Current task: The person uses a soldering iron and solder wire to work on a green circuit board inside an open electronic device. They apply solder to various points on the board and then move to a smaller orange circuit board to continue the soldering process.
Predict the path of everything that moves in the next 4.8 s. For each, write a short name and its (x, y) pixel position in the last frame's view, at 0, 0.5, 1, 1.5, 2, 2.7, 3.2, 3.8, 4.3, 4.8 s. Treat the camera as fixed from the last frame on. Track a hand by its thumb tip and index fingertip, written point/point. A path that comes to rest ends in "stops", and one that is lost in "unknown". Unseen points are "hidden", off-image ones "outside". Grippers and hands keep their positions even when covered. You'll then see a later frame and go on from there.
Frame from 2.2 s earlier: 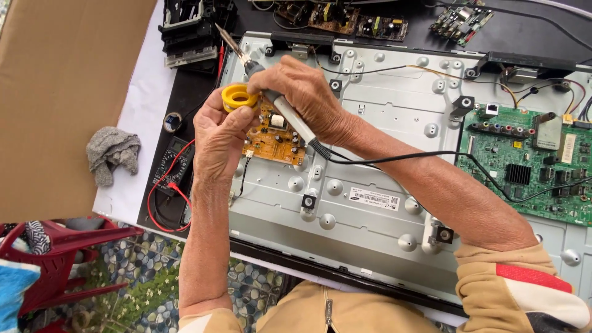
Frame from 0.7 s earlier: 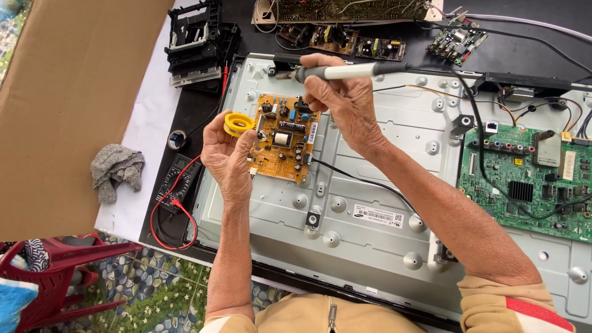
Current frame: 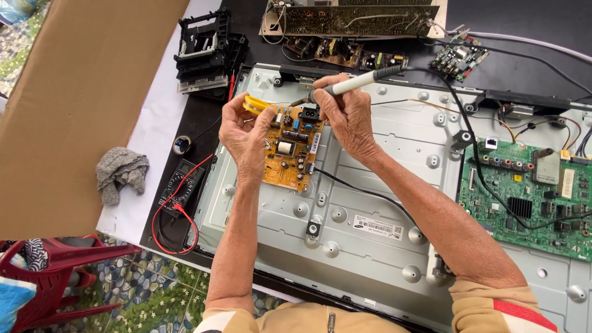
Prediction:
white and grey soldering iron: (340, 88) (342, 88) (327, 88) (326, 90) stops
yellow solder wire spool: (259, 106) (249, 112) stops
left hand: (274, 108)/(246, 94) (266, 114)/(241, 102) (267, 114)/(240, 101) (265, 113)/(237, 102) (264, 114)/(236, 101) (262, 116)/(235, 105) stops
right hand: (317, 89)/(315, 87) (315, 92)/(314, 89) (302, 92)/(301, 89) stops

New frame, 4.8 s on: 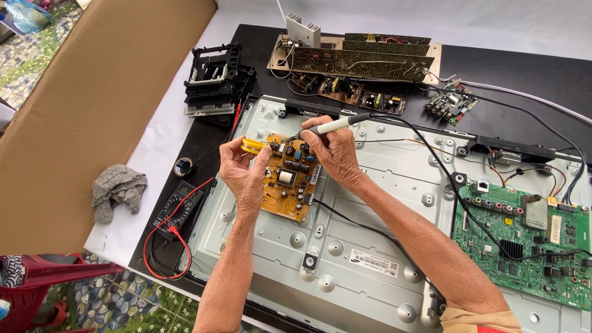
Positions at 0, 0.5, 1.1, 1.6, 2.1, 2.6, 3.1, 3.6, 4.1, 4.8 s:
white and grey soldering iron: (327, 128) (329, 126) (331, 125) (334, 126) (334, 128) (336, 128) (334, 129) (335, 129) (332, 128) (340, 126)
left hand: (269, 147)/(242, 137) (269, 148)/(242, 137) (270, 148)/(243, 138) (273, 150)/(247, 138) (274, 150)/(247, 137) (273, 150)/(247, 138) (274, 150)/(247, 137) (276, 150)/(250, 137) stops
right hand: (305, 130)/(303, 126) (306, 127)/(305, 125) (309, 126)/(306, 125) (311, 125)/(309, 126) (311, 127)/(308, 126) (311, 126)/(309, 126) (310, 128)/(308, 128) (313, 129)/(311, 128) stops

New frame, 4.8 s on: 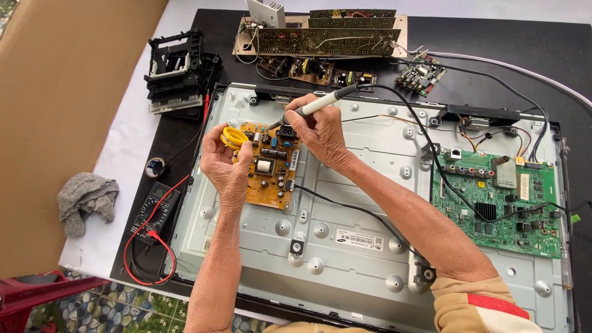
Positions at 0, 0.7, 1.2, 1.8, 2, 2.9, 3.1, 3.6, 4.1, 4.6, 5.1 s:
white and grey soldering iron: (313, 106) (312, 109) (313, 108) (313, 108) (312, 105) (314, 104) (314, 103) (317, 103) (353, 126) (346, 143) (346, 145)
yellow solder wire spool: (235, 138) (236, 139) (236, 139) (236, 140) (236, 140) (236, 140) (236, 140) (231, 139) (243, 150) (259, 159) (260, 159)
left hand: (251, 142)/(225, 125) (255, 142)/(226, 126) (254, 141)/(225, 128) (253, 141)/(224, 128) (253, 141)/(225, 128) (254, 142)/(225, 128) (254, 143)/(225, 129) (249, 140)/(219, 129) (262, 154)/(234, 136) (275, 165)/(252, 144) (276, 165)/(253, 144)
right hand: (289, 109)/(287, 109) (290, 110)/(289, 111) (290, 109)/(289, 111) (291, 109)/(290, 110) (290, 108)/(290, 110) (290, 108)/(291, 108) (291, 107)/(291, 108) (292, 105)/(292, 106) (322, 130)/(321, 125) (318, 144)/(317, 138) (317, 148)/(315, 140)

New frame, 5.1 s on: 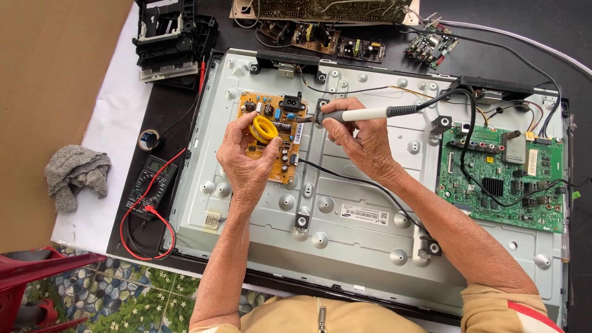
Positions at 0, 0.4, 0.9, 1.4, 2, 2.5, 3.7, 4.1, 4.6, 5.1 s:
white and grey soldering iron: (356, 115) (354, 114) (355, 113) (357, 113) (357, 114) (357, 113) (359, 112) (368, 110) (365, 111) (360, 117)
right hand: (325, 118)/(323, 110) (325, 118)/(323, 110) (326, 116)/(324, 108) (328, 116)/(326, 108) (327, 117)/(326, 109) (327, 116)/(326, 109) (329, 115)/(330, 108) (336, 111)/(336, 104) (333, 112)/(333, 107) (328, 117)/(330, 111)

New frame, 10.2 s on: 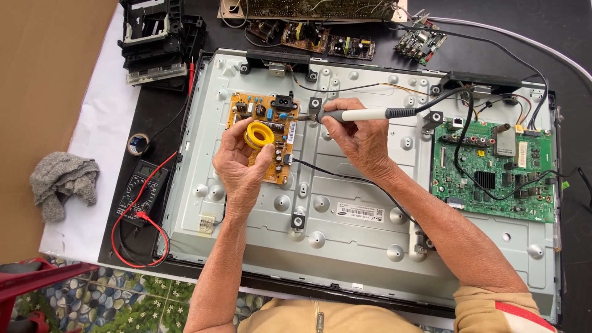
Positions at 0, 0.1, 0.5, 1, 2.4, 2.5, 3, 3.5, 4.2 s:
white and grey soldering iron: (354, 116) (355, 116) (354, 116) (347, 117) (350, 123) (350, 121) (343, 126) stops
yellow solder wire spool: (259, 135) (259, 135) (258, 134) (260, 134) (260, 164) stops
left hand: (274, 146)/(251, 121) (274, 145)/(250, 120) (272, 142)/(248, 120) (275, 143)/(249, 120) (276, 173)/(247, 151) stops
right hand: (326, 114)/(327, 110) (325, 114)/(327, 110) (325, 115)/(327, 110) (321, 116)/(322, 111) (320, 121)/(321, 120) (320, 122)/(321, 120) (314, 126)/(314, 123) stops

